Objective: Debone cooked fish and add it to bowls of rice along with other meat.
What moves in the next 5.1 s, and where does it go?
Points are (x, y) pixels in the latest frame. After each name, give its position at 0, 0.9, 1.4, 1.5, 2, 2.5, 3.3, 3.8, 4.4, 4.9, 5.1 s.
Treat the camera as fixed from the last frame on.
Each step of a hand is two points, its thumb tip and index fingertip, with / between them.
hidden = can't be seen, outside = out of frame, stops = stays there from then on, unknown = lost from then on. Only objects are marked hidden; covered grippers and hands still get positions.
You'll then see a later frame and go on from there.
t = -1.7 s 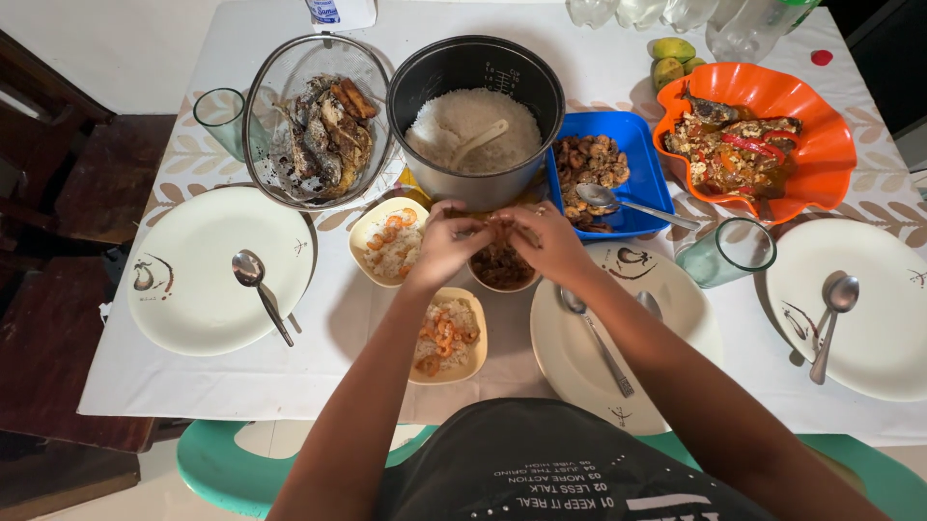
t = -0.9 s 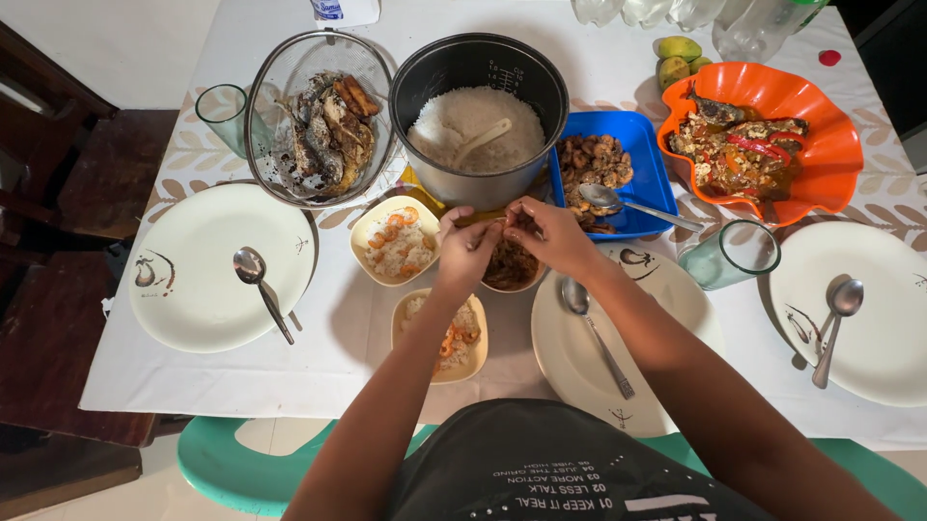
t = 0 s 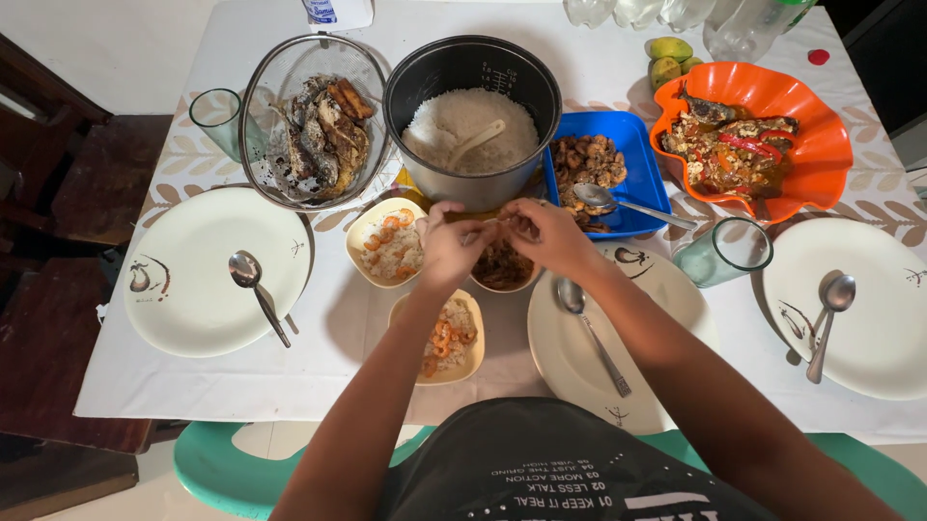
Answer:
left hand: (493, 232)/(485, 226) (491, 233)/(487, 229) (490, 230)/(490, 230) (488, 230)/(487, 228) (488, 225)/(487, 230) (495, 232)/(491, 237) (486, 239)/(485, 239) (483, 240)/(496, 225) (475, 243)/(475, 232) (489, 236)/(485, 223) (495, 237)/(489, 228)
right hand: (508, 237)/(507, 216) (507, 235)/(499, 223) (505, 240)/(503, 227) (502, 243)/(504, 228) (500, 235)/(509, 220) (495, 241)/(504, 230) (499, 233)/(499, 220) (502, 221)/(501, 225) (504, 229)/(500, 234) (505, 227)/(505, 225) (507, 224)/(509, 219)

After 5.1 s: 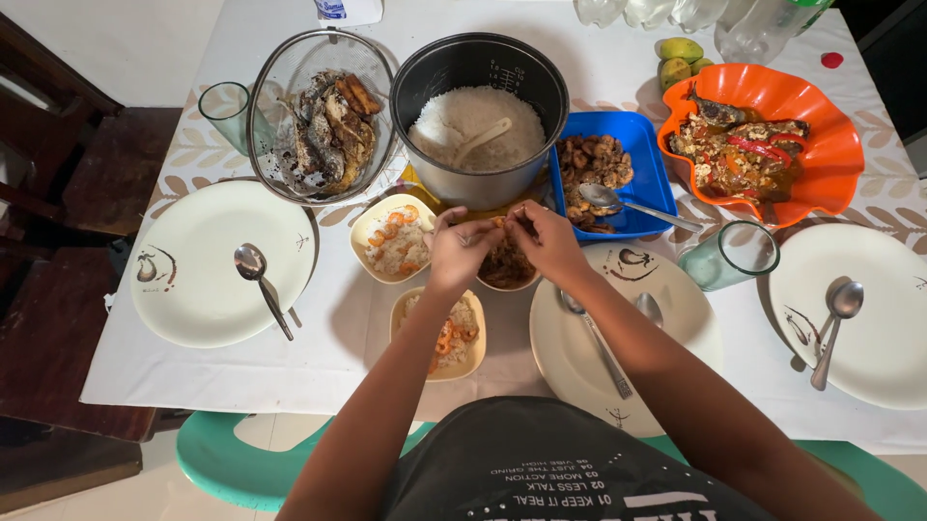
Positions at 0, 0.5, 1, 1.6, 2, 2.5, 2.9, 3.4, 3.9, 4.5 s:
left hand: (498, 237)/(493, 228) (496, 233)/(493, 229) (488, 229)/(484, 224) (490, 229)/(487, 221) (497, 218)/(498, 207) (502, 215)/(505, 205) (507, 217)/(512, 209) (507, 221)/(516, 216) (501, 231)/(496, 223) (495, 235)/(489, 225)

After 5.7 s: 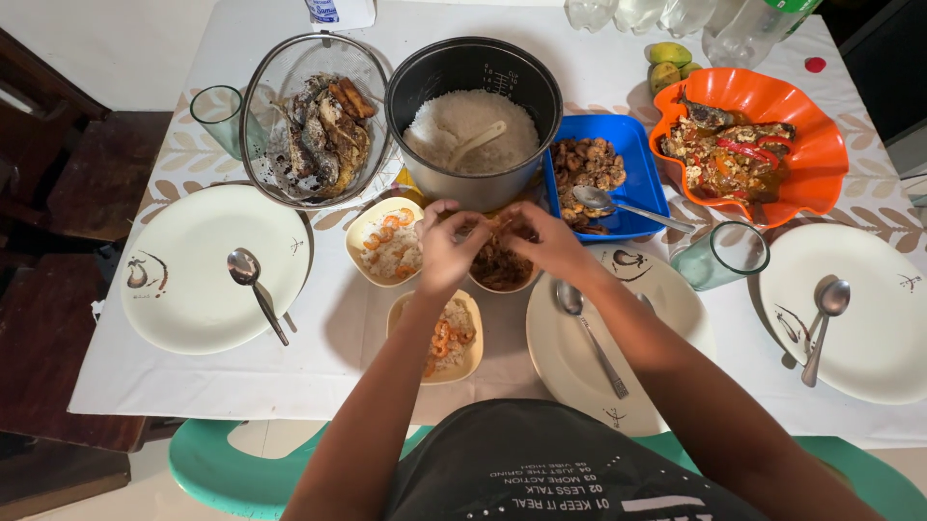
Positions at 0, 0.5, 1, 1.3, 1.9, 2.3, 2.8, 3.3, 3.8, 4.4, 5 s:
small orange shrimp: (492, 223) (503, 221) (502, 222) (501, 222) (508, 224) (498, 225) (416, 225) (404, 221) hidden hidden hidden
small orange shrimp: hidden hidden hidden hidden hidden hidden hidden hidden hidden (587, 212) (565, 195)
left hand: (485, 229)/(480, 220) (495, 230)/(488, 219) (500, 236)/(497, 224) (499, 234)/(495, 223) (505, 236)/(501, 226) (487, 237)/(483, 227) (427, 227)/(417, 223) (405, 234)/(406, 223) (503, 235)/(503, 221) (535, 231)/(544, 219) (527, 219)/(525, 206)
right hand: (503, 240)/(503, 221) (505, 226)/(516, 228) (509, 223)/(524, 232) (508, 226)/(522, 233) (510, 229)/(515, 240) (500, 237)/(512, 242) (507, 253)/(517, 253) (506, 243)/(509, 234) (589, 204)/(582, 196) (573, 216)/(586, 204) (565, 200)/(574, 189)

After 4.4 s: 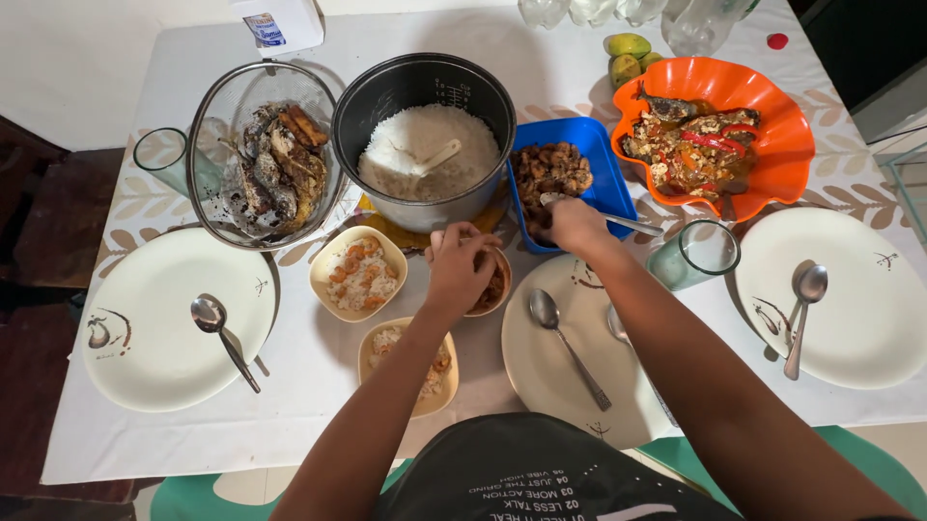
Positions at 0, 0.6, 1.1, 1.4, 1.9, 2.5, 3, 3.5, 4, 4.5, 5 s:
small orange shrimp: (547, 227) (518, 217) (453, 256) (454, 259) (465, 253) (462, 265) (458, 253) (461, 265) (460, 263) (464, 263) (465, 252)
left hand: (491, 257)/(499, 245) (480, 248)/(477, 234) (441, 270)/(444, 260) (437, 274)/(442, 261) (448, 271)/(455, 248) (456, 271)/(459, 249) (453, 261)/(452, 244) (458, 275)/(463, 258) (456, 263)/(461, 251) (459, 271)/(467, 255) (453, 259)/(447, 253)
right hand: (533, 233)/(546, 219) (518, 223)/(526, 211) (457, 265)/(466, 254) (457, 265)/(468, 260) (470, 255)/(471, 258) (470, 262)/(459, 258) (464, 259)/(462, 262) (476, 259)/(469, 258) (468, 263)/(464, 266) (477, 259)/(468, 256) (480, 246)/(491, 247)

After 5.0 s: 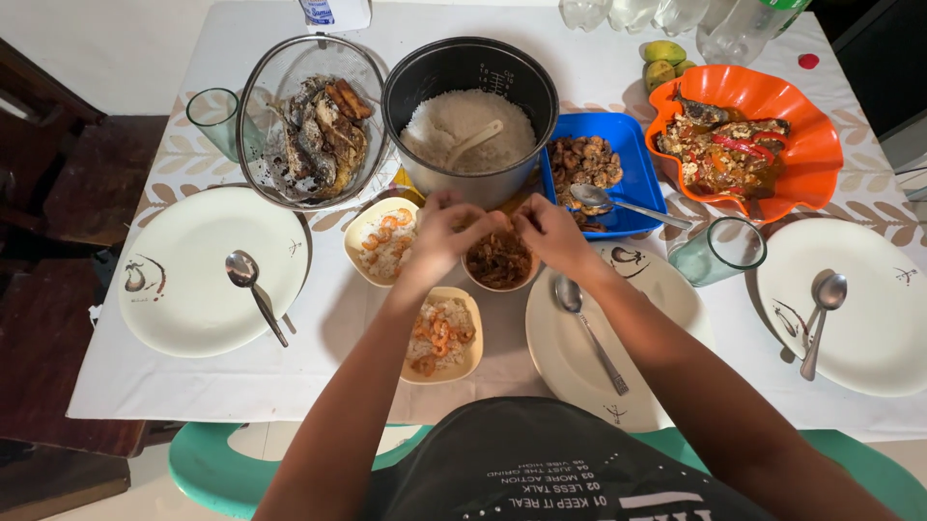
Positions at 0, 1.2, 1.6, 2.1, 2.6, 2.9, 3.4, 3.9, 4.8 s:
left hand: (492, 225)/(485, 220) (488, 230)/(488, 228) (491, 235)/(490, 229) (491, 223)/(488, 214) (505, 241)/(505, 224) (502, 227)/(499, 213) (482, 230)/(477, 221) (485, 233)/(481, 226) (489, 232)/(480, 229)
right hand: (516, 218)/(525, 220) (502, 235)/(504, 229) (505, 233)/(517, 225) (509, 229)/(522, 223) (514, 227)/(523, 220) (516, 220)/(526, 218) (513, 250)/(524, 234) (499, 229)/(501, 222) (510, 240)/(516, 227)

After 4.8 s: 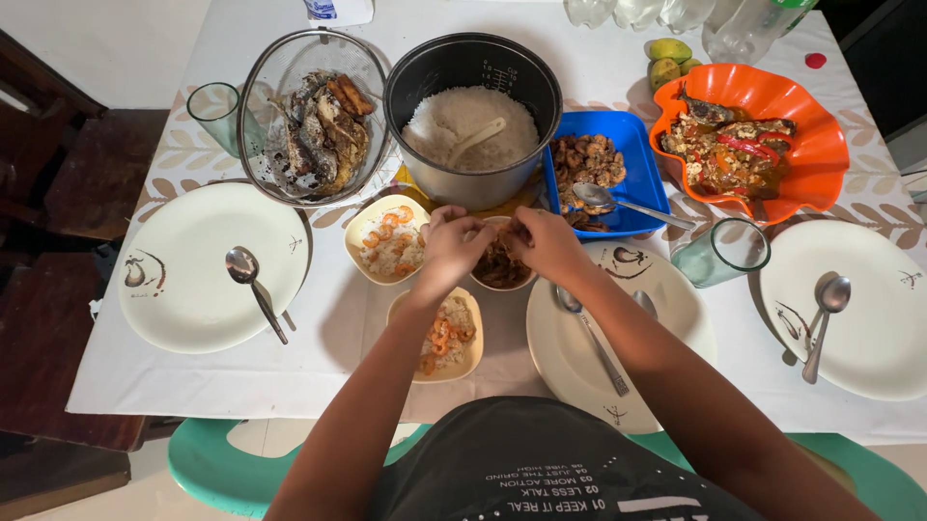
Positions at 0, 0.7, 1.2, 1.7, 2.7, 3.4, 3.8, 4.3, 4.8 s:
left hand: (492, 232)/(482, 228) (493, 230)/(492, 230) (492, 228)/(489, 233) (481, 227)/(477, 236) (493, 222)/(506, 225) (498, 217)/(501, 230) (485, 212)/(494, 222) (483, 218)/(494, 222) (488, 216)/(490, 213)
right hand: (512, 240)/(519, 227) (502, 247)/(506, 226) (502, 243)/(512, 231) (503, 249)/(500, 219) (496, 252)/(507, 223) (502, 235)/(515, 223) (514, 232)/(531, 210) (511, 232)/(514, 227) (504, 217)/(498, 219)

